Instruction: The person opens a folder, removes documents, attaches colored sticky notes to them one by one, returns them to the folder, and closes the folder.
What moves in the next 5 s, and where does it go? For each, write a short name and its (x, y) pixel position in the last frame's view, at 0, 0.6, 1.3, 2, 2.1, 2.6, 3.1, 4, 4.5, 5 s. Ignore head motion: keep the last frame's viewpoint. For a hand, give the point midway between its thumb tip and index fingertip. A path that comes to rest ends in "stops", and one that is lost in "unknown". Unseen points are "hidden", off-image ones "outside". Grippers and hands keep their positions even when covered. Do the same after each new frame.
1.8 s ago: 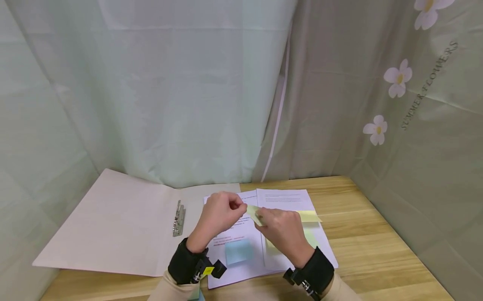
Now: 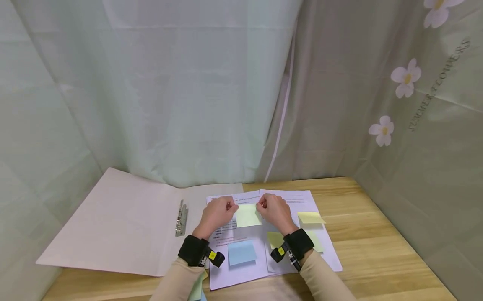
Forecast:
light green sticky note: (248, 216) (247, 227) (246, 230) (241, 231) (240, 233) (243, 231) (240, 233) (241, 232) (245, 231) (245, 231)
left hand: (226, 210) (226, 223) (226, 225) stops
right hand: (251, 207) (248, 219) (247, 222) (233, 224) (232, 229) (247, 232) (236, 229) (242, 231) (251, 229) (248, 231)

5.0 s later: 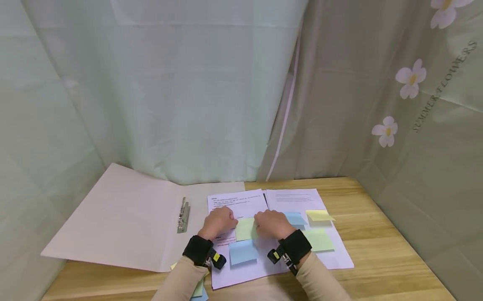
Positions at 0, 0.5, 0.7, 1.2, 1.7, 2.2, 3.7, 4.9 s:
left hand: (225, 225) (238, 219) (240, 228) (225, 229) (241, 231) (228, 229) stops
right hand: (249, 229) (252, 228) (252, 228) (252, 227) (252, 228) (251, 226) (248, 224) (316, 216)

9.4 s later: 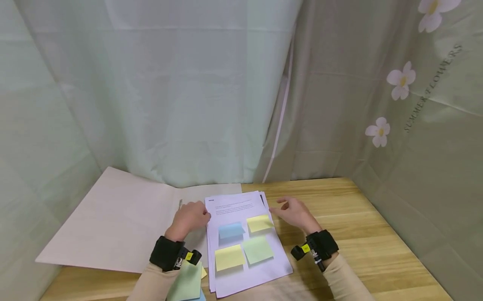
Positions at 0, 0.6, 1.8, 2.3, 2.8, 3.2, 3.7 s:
stack of printed documents: (211, 245) (211, 245) (211, 245) (211, 245) (211, 245) (211, 245) (242, 240)
pile of colored sticky note pads: (188, 282) (188, 282) (185, 283) (187, 293) stops
left hand: (197, 220) (180, 231) (186, 261) (183, 278) (192, 262) (198, 231) (204, 237)
right hand: (266, 206) (266, 211) (265, 212) (266, 211) (269, 208) (272, 205) (260, 218)

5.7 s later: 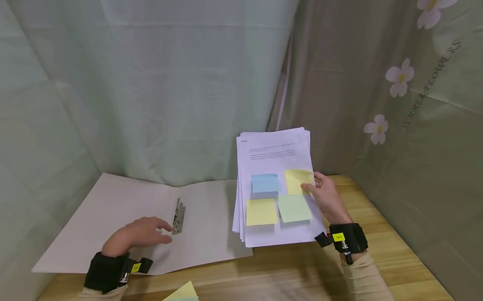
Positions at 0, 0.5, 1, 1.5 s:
pale folder with metal clip: (156, 222) (159, 224) (178, 221) (202, 227)

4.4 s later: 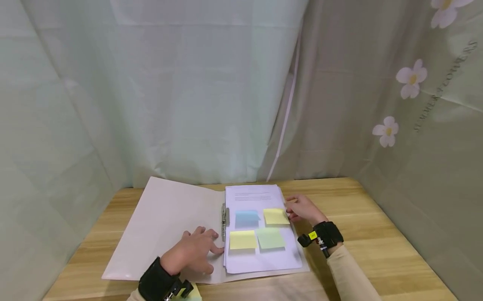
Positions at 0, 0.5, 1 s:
right hand: (277, 203) (274, 191) (268, 188)

